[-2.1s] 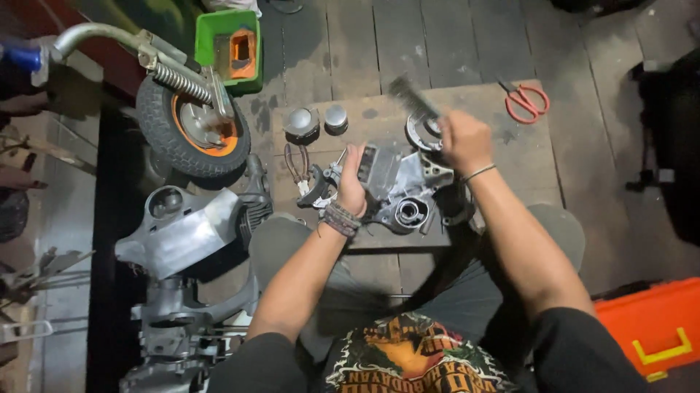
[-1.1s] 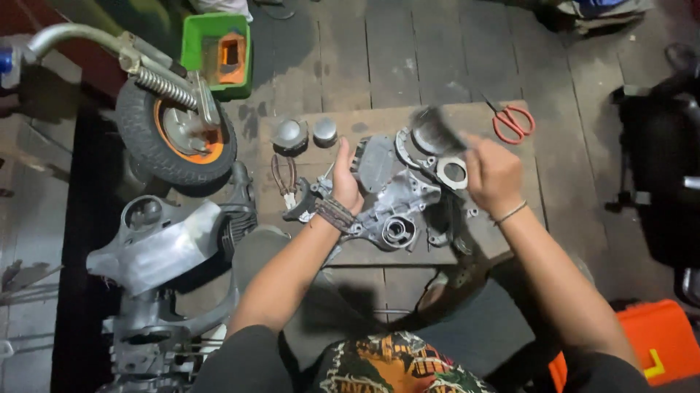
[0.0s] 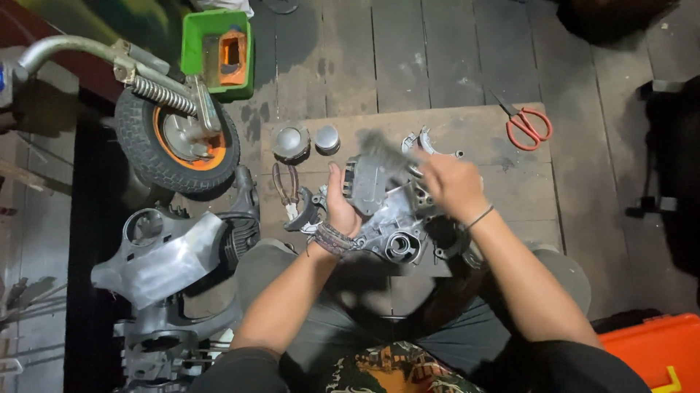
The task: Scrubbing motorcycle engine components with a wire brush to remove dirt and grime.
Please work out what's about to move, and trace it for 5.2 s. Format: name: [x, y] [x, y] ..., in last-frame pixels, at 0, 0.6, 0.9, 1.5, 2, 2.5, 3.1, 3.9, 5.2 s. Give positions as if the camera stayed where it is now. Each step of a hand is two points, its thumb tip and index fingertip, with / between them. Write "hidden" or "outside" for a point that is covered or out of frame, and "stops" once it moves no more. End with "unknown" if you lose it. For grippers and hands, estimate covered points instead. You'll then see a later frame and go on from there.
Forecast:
wire brush: [394, 156] [405, 154] [415, 138] [378, 186] [396, 163] [395, 169] [386, 193] [381, 199] [418, 164]
grey finned metal engine part: [366, 182] [365, 179] [372, 182] [376, 184] [382, 194] [374, 193] [378, 194] [368, 186] [368, 188]
left hand: [331, 166]/[363, 157] [326, 159]/[360, 149] [339, 161]/[369, 155] [346, 164]/[376, 164] [355, 166]/[372, 163] [343, 172]/[371, 168] [347, 180]/[370, 175] [331, 174]/[360, 165] [334, 170]/[368, 163]
right hand: [420, 167]/[418, 160] [427, 169]/[423, 174] [433, 158]/[433, 155] [401, 187]/[406, 186] [422, 169]/[428, 182] [421, 174]/[430, 185] [414, 188]/[427, 197] [405, 198]/[418, 206] [436, 177]/[434, 182]

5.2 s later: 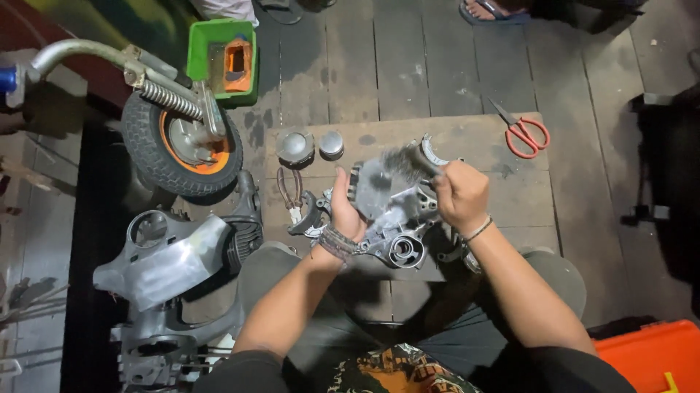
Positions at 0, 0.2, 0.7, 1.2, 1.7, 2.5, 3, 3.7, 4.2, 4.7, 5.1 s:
wire brush: [421, 163] [389, 188] [400, 175] [417, 138] [414, 146] [415, 150] [391, 192] [482, 145] [442, 174] [426, 194] [433, 181]
grey finned metal engine part: [371, 187] [374, 191] [376, 191] [378, 198] [368, 190] [373, 197] [369, 187] [350, 171] [372, 205] [383, 204] [382, 200]
left hand: [337, 168]/[371, 162] [344, 169]/[373, 168] [346, 172]/[372, 167] [348, 171]/[380, 166] [336, 171]/[367, 161] [340, 173]/[378, 172] [334, 170]/[366, 166] [319, 153]/[348, 153] [356, 185]/[356, 173] [379, 190]/[366, 179] [369, 187]/[358, 182]
right hand: [439, 175]/[436, 181] [412, 183]/[423, 194] [421, 171]/[430, 184] [440, 151]/[450, 168] [438, 156]/[443, 174] [436, 163]/[441, 168] [418, 187]/[428, 202] [485, 186]/[497, 151] [462, 207]/[457, 177] [434, 224]/[435, 199] [444, 210]/[445, 184]

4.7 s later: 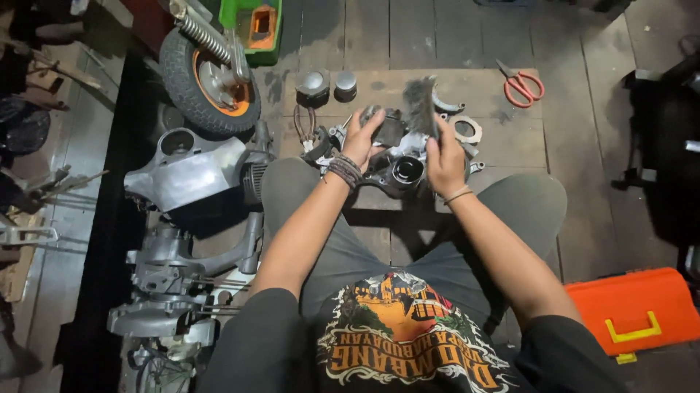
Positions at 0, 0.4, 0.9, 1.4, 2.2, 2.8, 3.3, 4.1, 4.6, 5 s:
wire brush: [427, 110] [434, 102] [416, 115] [430, 103] [439, 98] [437, 98] [400, 106] [397, 114] [425, 99] [416, 97]
grey finned metal engine part: [386, 128] [385, 128] [386, 130] [389, 126] [380, 120] [378, 111] [375, 118] [378, 122] stops
left hand: [384, 108]/[371, 107] [374, 107]/[364, 114] [381, 113]/[362, 115] [377, 117]/[371, 113] [366, 112]/[359, 105] [362, 107]/[358, 101] [371, 106]/[356, 103] stops
right hand: [432, 140]/[435, 115] [442, 131]/[445, 105] [429, 141]/[430, 116] [444, 128]/[444, 106] [448, 126]/[450, 105] [437, 141]/[446, 102] [419, 150]/[411, 113] [417, 150]/[406, 120] [437, 135]/[433, 102] [432, 133]/[425, 99]

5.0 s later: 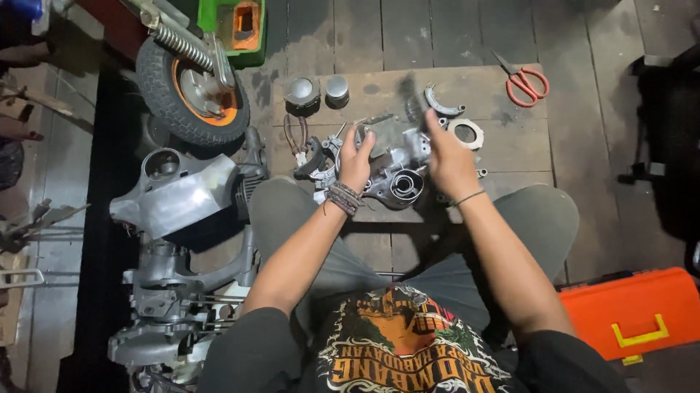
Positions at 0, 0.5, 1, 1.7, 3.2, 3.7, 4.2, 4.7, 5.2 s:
wire brush: [418, 109] [436, 102] [423, 107] [434, 99] [399, 122] [419, 106] [427, 105] [400, 125] [415, 112]
right hand: [436, 145]/[428, 112] [448, 145]/[446, 106] [437, 153]/[432, 115] [445, 140]/[444, 104] [422, 161]/[413, 127] [433, 149]/[429, 112] [439, 150]/[437, 111] [419, 170]/[412, 132] [431, 158]/[425, 118]

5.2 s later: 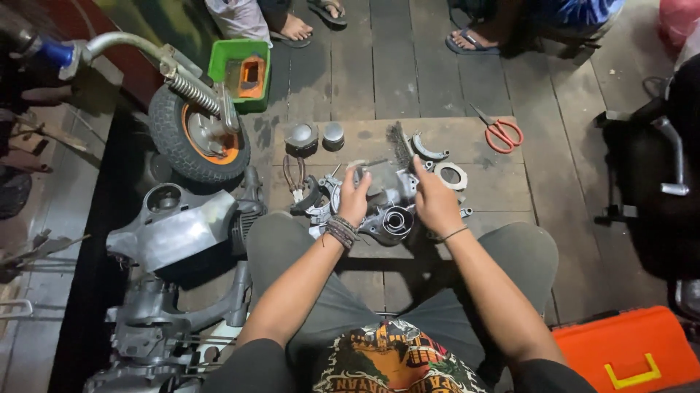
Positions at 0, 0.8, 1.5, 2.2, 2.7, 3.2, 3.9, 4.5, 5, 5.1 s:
wire brush: [406, 152] [420, 151] [404, 150] [385, 167] [408, 155] [393, 163] [433, 137] [421, 150] [405, 158] [384, 167]
left hand: [372, 168]/[357, 162] [373, 168]/[358, 163] [372, 166]/[355, 160] [364, 167]/[350, 163] [368, 171]/[356, 165] [360, 162]/[342, 160] [363, 167]/[348, 161] [360, 167]/[344, 161] [362, 170]/[350, 163] [365, 171]/[353, 164]
right hand: [421, 193]/[415, 158] [431, 188]/[428, 154] [420, 190]/[413, 157] [408, 206]/[398, 174] [419, 193]/[415, 163] [412, 202]/[403, 172] [439, 181]/[441, 147] [430, 191]/[428, 159] [418, 198]/[413, 168] [409, 204]/[398, 175]

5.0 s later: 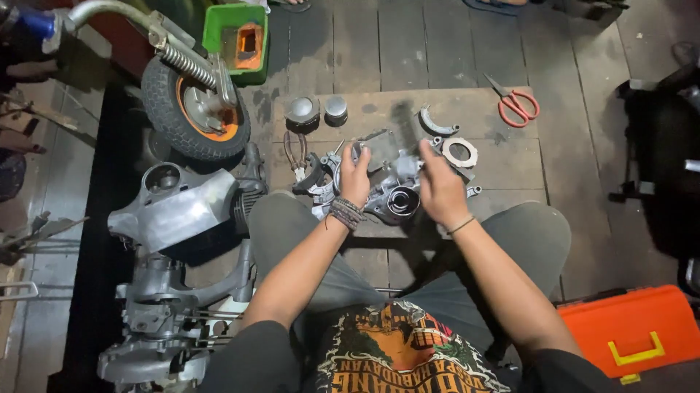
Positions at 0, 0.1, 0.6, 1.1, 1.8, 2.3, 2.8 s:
wire brush: [412, 133] [390, 143] [411, 122] [431, 116] [405, 129] [429, 120] [427, 122]
right hand: [426, 175]/[421, 144] [416, 181]/[405, 151] [428, 166]/[423, 131] [439, 161]/[440, 125] [422, 170]/[416, 136] [438, 162]/[438, 127] [433, 167]/[438, 132]

